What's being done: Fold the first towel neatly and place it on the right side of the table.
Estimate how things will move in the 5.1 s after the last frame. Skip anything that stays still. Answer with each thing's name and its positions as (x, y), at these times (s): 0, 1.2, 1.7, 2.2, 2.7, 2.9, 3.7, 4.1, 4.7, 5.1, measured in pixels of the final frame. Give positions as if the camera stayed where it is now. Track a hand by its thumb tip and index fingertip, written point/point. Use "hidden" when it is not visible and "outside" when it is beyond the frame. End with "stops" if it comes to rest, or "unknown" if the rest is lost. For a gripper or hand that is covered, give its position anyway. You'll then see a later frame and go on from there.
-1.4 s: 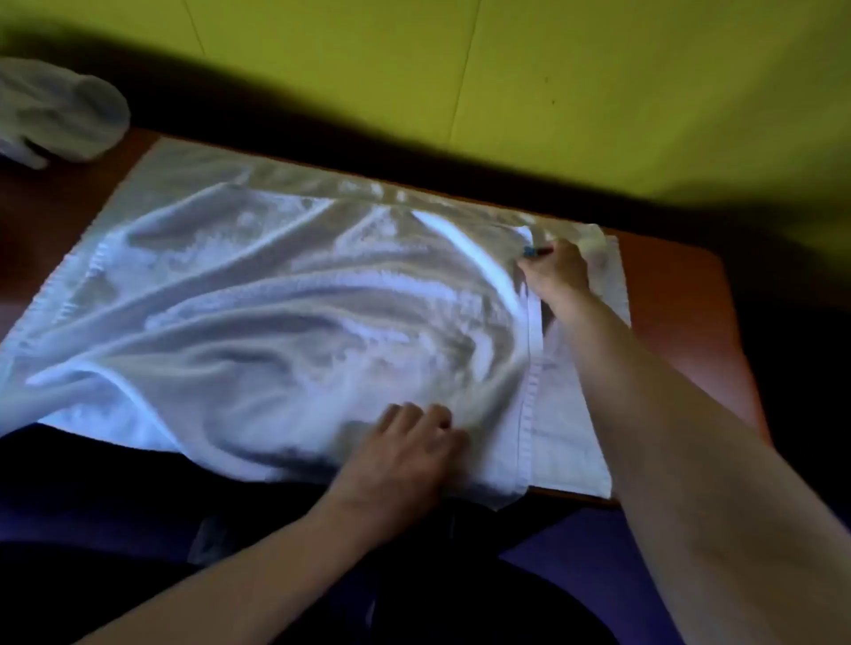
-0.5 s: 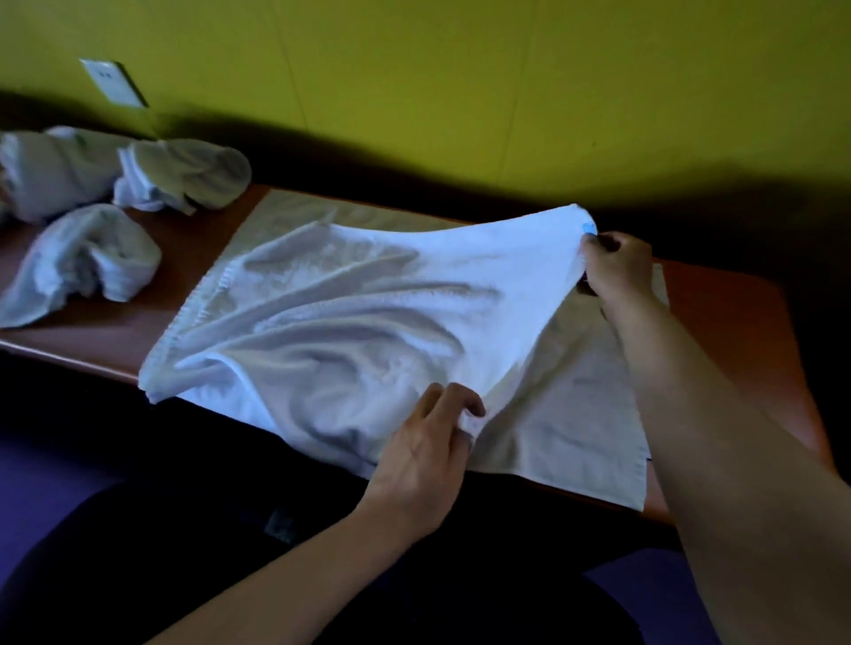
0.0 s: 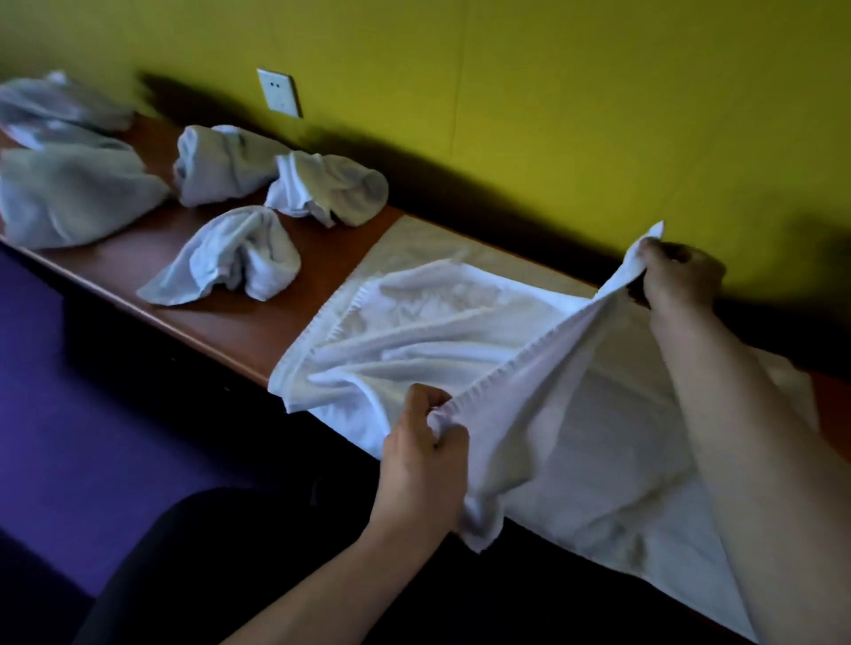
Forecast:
white hand towel: (459, 366) (400, 374) (399, 400) (389, 412) (433, 341) (438, 328) (454, 331) (445, 322) (393, 287) (394, 306)
left hand: (450, 429)/(451, 416) (318, 404)/(307, 408) (302, 424)/(305, 426) (283, 454)/(294, 429) (357, 340)/(350, 320) (363, 249)/(344, 287) (443, 337)/(448, 309) (416, 344)/(416, 319) (318, 300)/(336, 312) (363, 304)/(343, 309)
right hand: (647, 241)/(638, 250) (439, 508)/(440, 529) (472, 525)/(453, 526) (498, 515)/(502, 524) (537, 345)/(533, 354) (551, 285)/(558, 318) (522, 338)/(537, 361) (513, 335)/(516, 335) (339, 304)/(352, 306) (438, 305)/(450, 317)

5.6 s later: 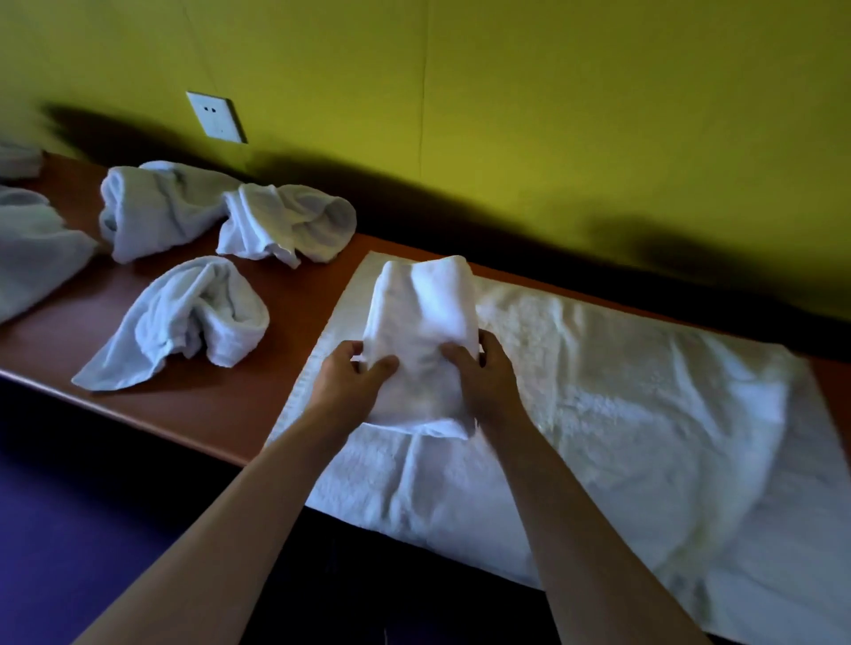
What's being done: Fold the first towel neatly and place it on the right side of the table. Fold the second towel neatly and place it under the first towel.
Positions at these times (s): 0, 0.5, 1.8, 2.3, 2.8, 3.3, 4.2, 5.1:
white hand towel: (420, 346) (654, 402) outside outside stops
large cream terry towel: (585, 426) (585, 426) (585, 426) (620, 464) (586, 449) (555, 441) (416, 407) (421, 407)
left hand: (393, 357)/(374, 350) (687, 440)/(645, 414) outside outside (839, 595)/(810, 588) (812, 552)/(790, 569) (262, 466)/(279, 490) (288, 466)/(271, 489)
right hand: (446, 347)/(456, 333) (767, 445)/(746, 410) outside outside outside/(808, 436) (815, 332)/(813, 335) (418, 215)/(423, 212) (540, 544)/(558, 567)

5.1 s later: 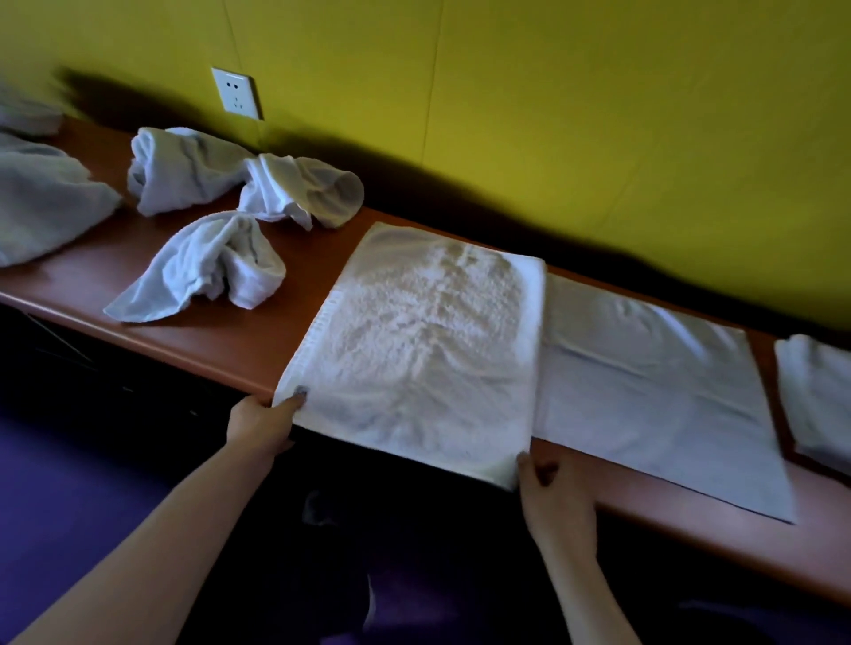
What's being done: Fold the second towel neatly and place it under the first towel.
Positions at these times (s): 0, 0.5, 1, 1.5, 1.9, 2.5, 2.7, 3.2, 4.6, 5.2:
large cream terry towel: (425, 346) (426, 381) (433, 356) (432, 320) (432, 329) (420, 321) (401, 318) (365, 308) (380, 289) (649, 374)
left hand: (309, 388)/(292, 409) (264, 418)/(255, 399) (288, 333)/(288, 340) (338, 240)/(337, 252) (391, 321)/(392, 299) (392, 344)/(385, 318) (344, 345)/(332, 317) (280, 314)/(293, 322) (347, 291)/(329, 297) (614, 374)/(581, 351)
right hand: (525, 454)/(539, 472) (564, 492)/(579, 473) (577, 358)/(579, 355) (545, 261)/(549, 266) (542, 299)/(548, 306) (518, 318)/(521, 320) (459, 273)/(465, 275) (292, 332)/(309, 333) (408, 282)/(421, 272) (713, 382)/(711, 370)

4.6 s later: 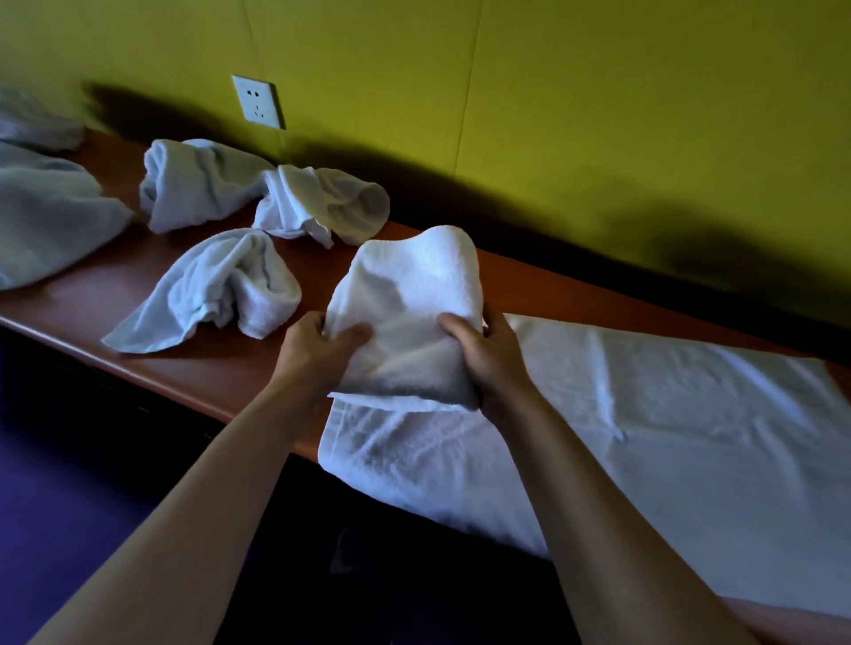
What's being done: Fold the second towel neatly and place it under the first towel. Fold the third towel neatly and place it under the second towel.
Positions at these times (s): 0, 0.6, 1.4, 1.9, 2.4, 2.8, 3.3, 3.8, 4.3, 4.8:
large cream terry towel: (406, 319) (743, 438) outside outside outside outside stops
thin white hand towel: (618, 446) (618, 446) (618, 446) (618, 446) (618, 446) (618, 446) (662, 432) (692, 400) (706, 410) (775, 453)
left hand: (367, 324)/(346, 330) (706, 443)/(657, 407) outside outside outside (585, 436)/(564, 396) (507, 380)/(482, 337) (567, 380)/(554, 345) (787, 559)/(785, 548) (842, 592)/(802, 546)
right hand: (439, 316)/(454, 301) outside/(846, 444) outside outside outside outside (716, 476)/(740, 440) (745, 425)/(759, 416) (811, 402)/outside (837, 420)/(838, 430)

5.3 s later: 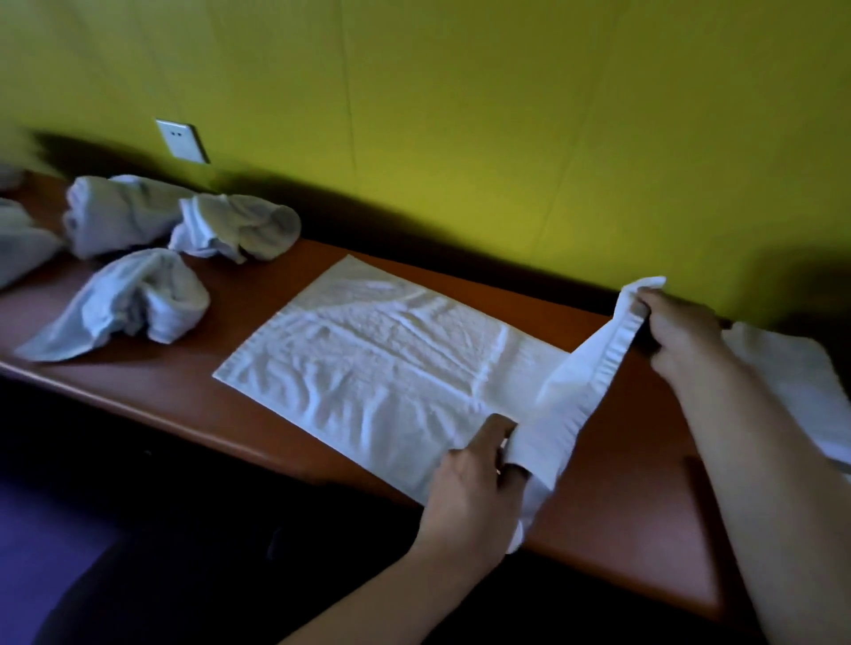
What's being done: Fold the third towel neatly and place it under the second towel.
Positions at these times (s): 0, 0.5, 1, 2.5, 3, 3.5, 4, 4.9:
thin white hand towel: (425, 379) (329, 339) (298, 344) (329, 434) (367, 385) (383, 393) (415, 429) (420, 472)
left hand: (510, 462)/(520, 441) (276, 352)/(283, 346) (222, 350)/(223, 373) (232, 412)/(225, 419) (288, 320)/(281, 333) (369, 421)/(381, 400) (395, 432)/(407, 403) (367, 439)/(362, 453)
right hand: (630, 291)/(637, 295) (424, 226)/(420, 232) (354, 233)/(347, 244) (506, 484)/(507, 483) (510, 356)/(515, 376) (453, 412)/(449, 389) (431, 509)/(455, 478) (484, 506)/(491, 480)

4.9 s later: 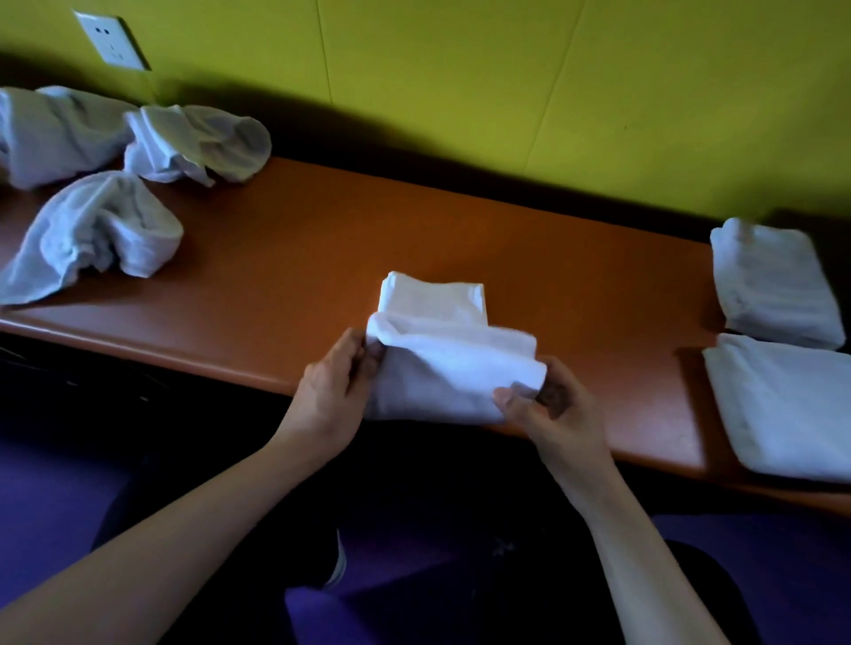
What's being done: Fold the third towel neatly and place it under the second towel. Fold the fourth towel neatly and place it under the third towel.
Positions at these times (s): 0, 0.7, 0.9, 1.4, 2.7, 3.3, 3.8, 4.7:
thin white hand towel: (445, 356) (436, 332) (445, 339) (554, 375) (816, 269) (844, 265) hidden hidden
crumpled white towel: (96, 233) (96, 233) (96, 233) (96, 233) (96, 233) (96, 233) (96, 233) (221, 260)
left hand: (376, 346)/(371, 362) (369, 307)/(362, 322) (394, 311)/(386, 337) (500, 348)/(470, 339) (754, 283)/(749, 262) (609, 270)/(609, 245) (320, 249)/(317, 222) (172, 247)/(184, 228)
right hand: (499, 394)/(503, 372) (495, 330)/(506, 342) (493, 341)/(504, 360) (568, 373)/(563, 379) (821, 295)/(814, 288) (651, 267)/(651, 233) (359, 232)/(356, 203) (246, 260)/(245, 241)

